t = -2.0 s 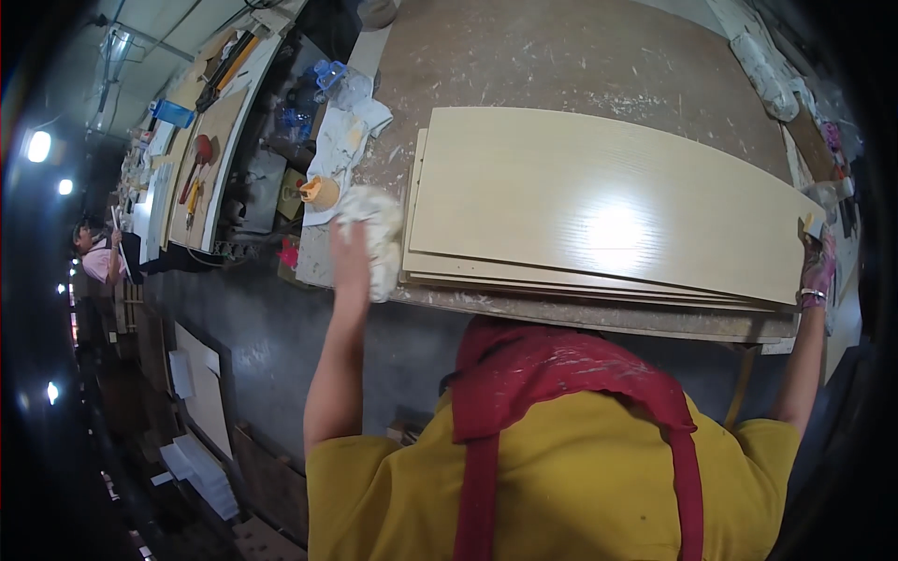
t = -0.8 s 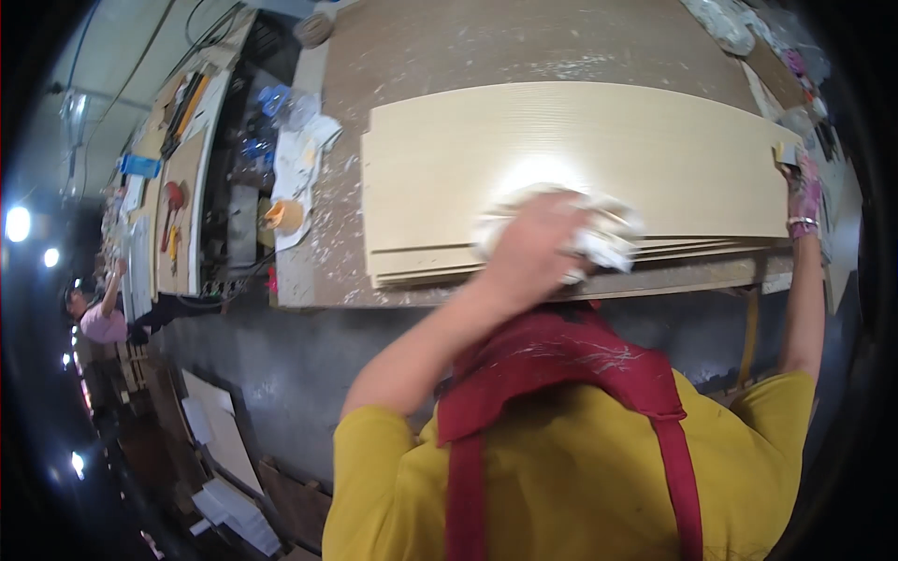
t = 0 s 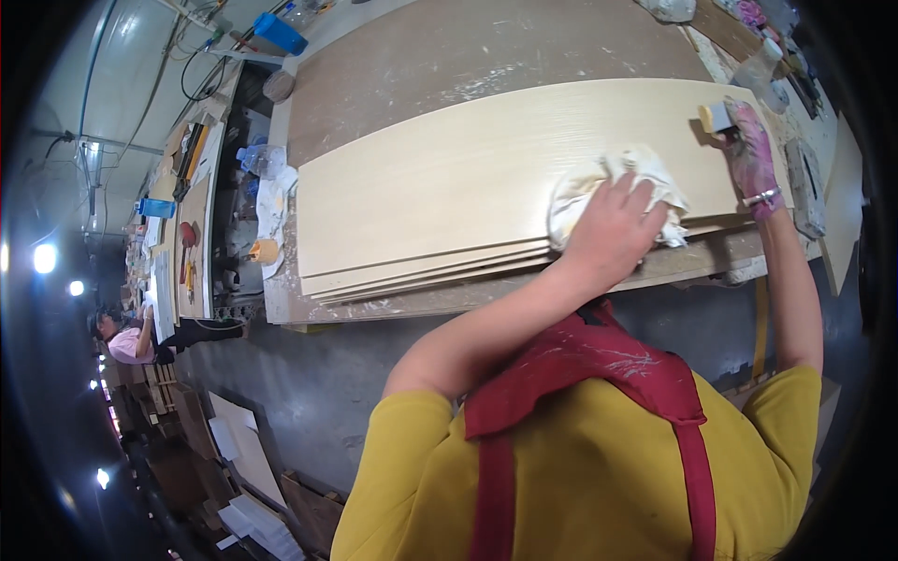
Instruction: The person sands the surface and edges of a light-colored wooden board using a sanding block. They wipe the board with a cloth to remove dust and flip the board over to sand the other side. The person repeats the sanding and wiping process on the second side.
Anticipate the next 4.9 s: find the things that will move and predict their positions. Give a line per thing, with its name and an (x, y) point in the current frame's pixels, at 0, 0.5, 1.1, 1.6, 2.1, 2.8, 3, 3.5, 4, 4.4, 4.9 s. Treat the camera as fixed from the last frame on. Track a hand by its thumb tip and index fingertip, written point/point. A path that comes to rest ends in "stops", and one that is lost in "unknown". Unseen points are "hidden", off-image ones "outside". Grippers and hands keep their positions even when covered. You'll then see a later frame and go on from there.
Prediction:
light wooden board: (519, 168) (568, 169) (701, 137) (708, 148) (680, 134) (600, 149) (590, 167) (669, 156) (661, 138) (672, 148) (628, 164)
white cloth: (617, 199) (358, 227) (771, 192) (778, 87) (758, 122) (569, 55) (354, 139) (661, 99) (704, 51) (725, 67) (755, 181)
gray and yellow sanding block: (717, 118) (823, 176) (812, 222) (797, 281) (782, 203) (768, 177) (767, 179) (757, 174) (805, 259) (785, 273) (809, 277)
left hand: (641, 241)/(650, 205) (372, 226)/(353, 206) (762, 218)/(788, 211) (783, 79)/(773, 70) (770, 136)/(769, 115) (573, 57)/(561, 47) (349, 133)/(336, 127) (673, 96)/(673, 72) (724, 45)/(715, 40) (731, 73)/(720, 59) (776, 225)/(783, 217)
right hand: (734, 104)/(725, 96) (838, 183)/(828, 170) (820, 236)/(811, 216) (806, 289)/(800, 275) (800, 196)/(787, 173) (791, 180)/(774, 161) (789, 180)/(773, 160) (782, 174)/(767, 152) (818, 264)/(814, 245) (797, 282)/(796, 269) (819, 283)/(812, 264)

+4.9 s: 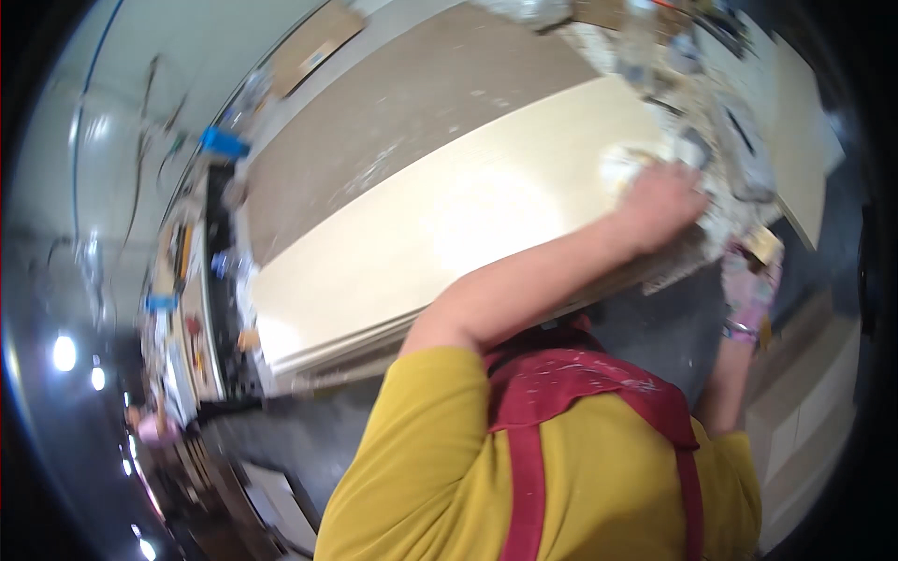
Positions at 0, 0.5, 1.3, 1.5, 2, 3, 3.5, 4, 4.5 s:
light wooden board: (456, 231) (462, 228) (420, 215) (420, 188) (440, 270) (443, 220) (485, 202) (495, 198) (501, 195)
white cloth: (643, 175) (330, 251) (291, 220) (250, 223) (278, 384) (322, 260) (478, 144) (501, 146) (498, 143)
gray and yellow sanding block: (762, 245) (702, 225) (732, 215) (767, 196) (783, 158) (676, 99) (684, 136) (629, 68) (623, 70)
left hand: (682, 215)/(691, 201) (334, 241)/(326, 203) (299, 218)/(299, 208) (256, 217)/(252, 204) (278, 373)/(269, 344) (308, 248)/(303, 243) (492, 132)/(481, 120) (507, 138)/(507, 120) (505, 131)/(505, 116)
right hand: (777, 248)/(763, 230) (724, 213)/(690, 184) (753, 221)/(726, 186) (791, 206)/(774, 181) (791, 171)/(773, 143) (696, 101)/(670, 96) (703, 135)/(682, 122) (625, 58)/(634, 52) (612, 63)/(629, 56)

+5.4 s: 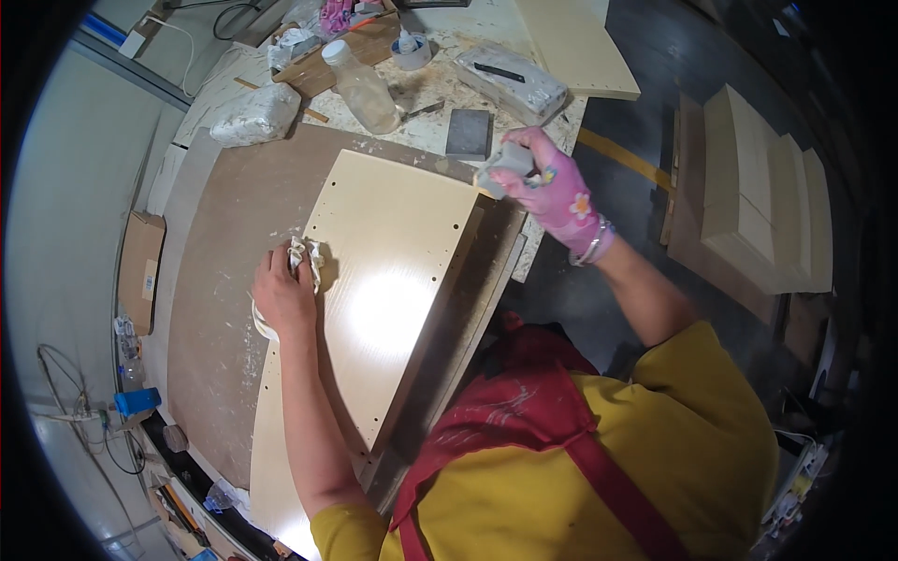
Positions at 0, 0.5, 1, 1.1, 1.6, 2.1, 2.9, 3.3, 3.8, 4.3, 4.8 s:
light wooden board: (348, 339) (343, 348) (334, 403) (334, 403) (336, 364) (333, 378) (336, 403) (336, 401) (335, 398) (321, 432) (309, 484)
white cloth: (297, 273) (296, 270) (262, 317) (251, 381) (276, 498) (275, 495) (275, 497) (277, 496) (278, 495) (278, 494) (278, 519)
gray and yellow sanding block: (502, 170) (503, 182) (440, 337) (482, 247) (417, 366) (388, 434) (412, 365) (420, 339) (394, 427) (376, 461) (371, 455)
left hand: (300, 255)/(288, 244) (297, 253)/(289, 239) (251, 301)/(249, 281) (239, 365)/(229, 356) (284, 493)/(264, 487) (284, 491)/(263, 485) (287, 491)/(265, 485) (288, 492)/(264, 485) (287, 490)/(264, 483) (288, 491)/(267, 483) (284, 512)/(264, 501)
right hand: (492, 174)/(506, 141) (483, 202)/(501, 171) (431, 352)/(448, 313) (464, 260)/(486, 232) (407, 377)/(416, 335) (387, 429)/(382, 406) (401, 369)/(405, 338) (413, 348)/(415, 317) (383, 435)/(387, 411) (371, 470)/(370, 456) (358, 461)/(371, 440)

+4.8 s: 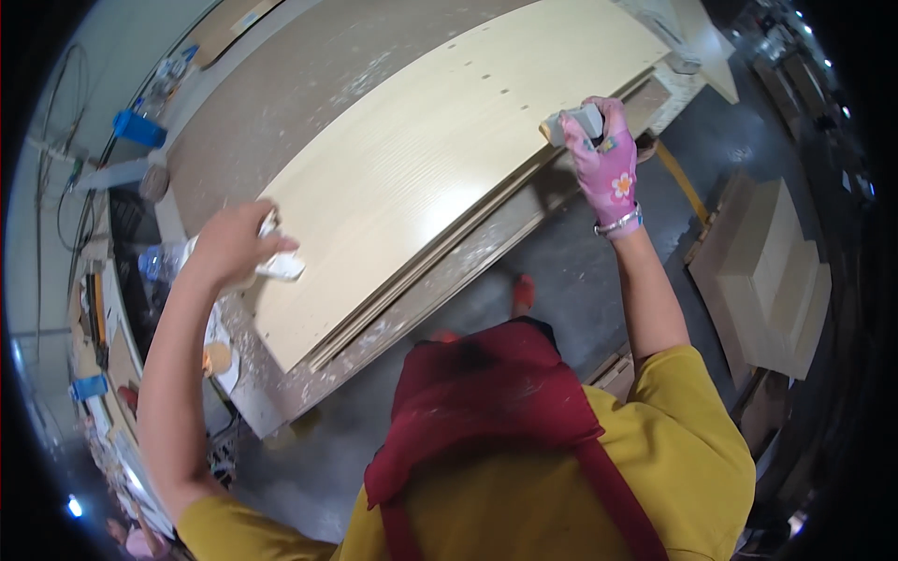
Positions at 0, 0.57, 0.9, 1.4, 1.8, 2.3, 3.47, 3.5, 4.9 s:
light wooden board: (435, 151) (407, 183) (368, 205) (389, 139) (384, 130) (409, 175) (416, 163) (414, 156) (398, 173)
white cloth: (271, 255) (269, 244) (234, 251) (349, 302) (349, 283) (351, 264) (327, 274) (322, 278) (283, 293)
gray and yellow sanding block: (572, 126) (279, 387) (371, 196) (250, 380) (252, 376) (198, 211) (323, 98) (332, 86) (203, 181)
left hand: (294, 242)/(269, 219) (305, 244)/(276, 218) (304, 221)/(275, 213) (424, 232)/(405, 211) (424, 228)/(404, 203) (421, 239)/(403, 203) (411, 237)/(393, 212) (408, 239)/(391, 215) (340, 263)/(318, 227)
right hand: (558, 122)/(583, 110) (300, 416)/(287, 397) (374, 155)/(360, 168) (264, 370)/(246, 377) (262, 364)/(254, 383) (202, 228)/(196, 217) (307, 133)/(302, 119) (321, 119)/(315, 104) (195, 199)/(203, 177)

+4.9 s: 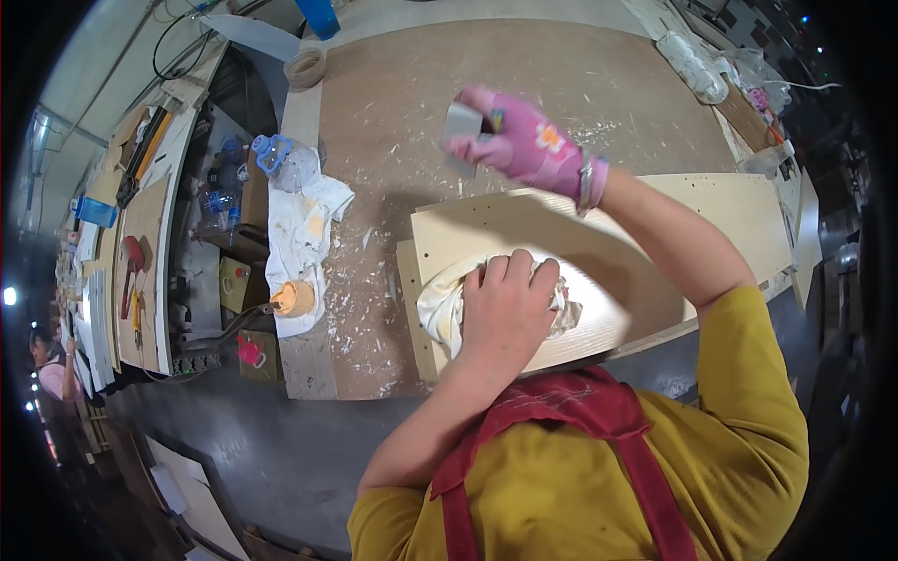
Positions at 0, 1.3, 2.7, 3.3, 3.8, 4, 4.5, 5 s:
light wooden board: (624, 266) (651, 265) (670, 253) (683, 249) (691, 243) (692, 240) stops
white cloth: (463, 300) (502, 302) (575, 250) (584, 251) (639, 221) stops
gray and yellow sanding block: (464, 136) (672, 153) (647, 153) (724, 154) (694, 155) (725, 156) (727, 155) (715, 155)
left hand: (542, 309)/(550, 270) (546, 286)/(542, 265) (621, 266)/(622, 252) (626, 263)/(627, 250) (669, 240)/(670, 228) stops
right hand: (448, 149)/(458, 129) (659, 159)/(665, 151) (656, 169)/(658, 152) (712, 161)/(716, 153) (695, 174)/(695, 156) (722, 166)/(723, 157) stops

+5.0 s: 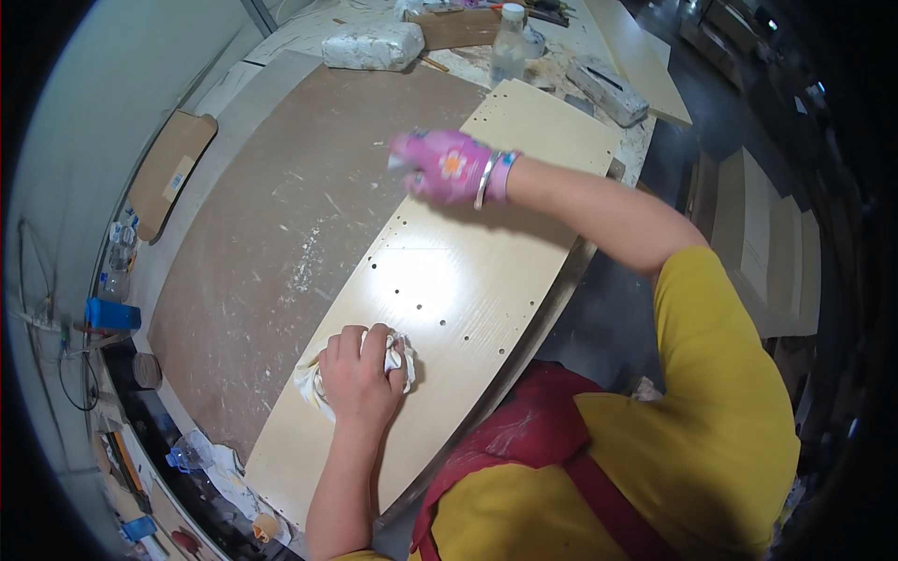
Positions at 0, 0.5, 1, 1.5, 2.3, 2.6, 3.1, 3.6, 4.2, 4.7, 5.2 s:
light wooden board: (428, 295) (460, 274) (466, 264) (467, 261) (472, 263) (472, 263) (476, 262) (471, 262) (479, 261) (447, 306) (469, 273)
white cloth: (351, 369) (398, 292) (398, 290) (397, 290) (398, 289) (399, 291) (402, 289) (400, 289) (410, 284) stops
gray and yellow sanding block: (398, 164) (389, 175) (464, 85) (477, 69) (472, 79) (468, 77) (497, 52) (469, 83) (629, 122) (616, 251) (601, 210)
left hand: (393, 348)/(386, 335) (455, 272)/(447, 260) (447, 272)/(445, 255) (443, 279)/(439, 260) (443, 279)/(437, 263) (443, 279)/(438, 260) (443, 279)/(436, 260) (436, 279)/(432, 262) (444, 264)/(438, 251) (451, 253)/(440, 245) (439, 263)/(438, 250)
right hand: (419, 173)/(406, 151) (407, 176)/(399, 161) (467, 103)/(466, 90) (478, 85)/(472, 73) (488, 86)/(477, 72) (479, 86)/(475, 78) (498, 74)/(489, 62) (490, 83)/(472, 71) (629, 114)/(626, 94) (607, 256)/(620, 226) (590, 218)/(602, 195)

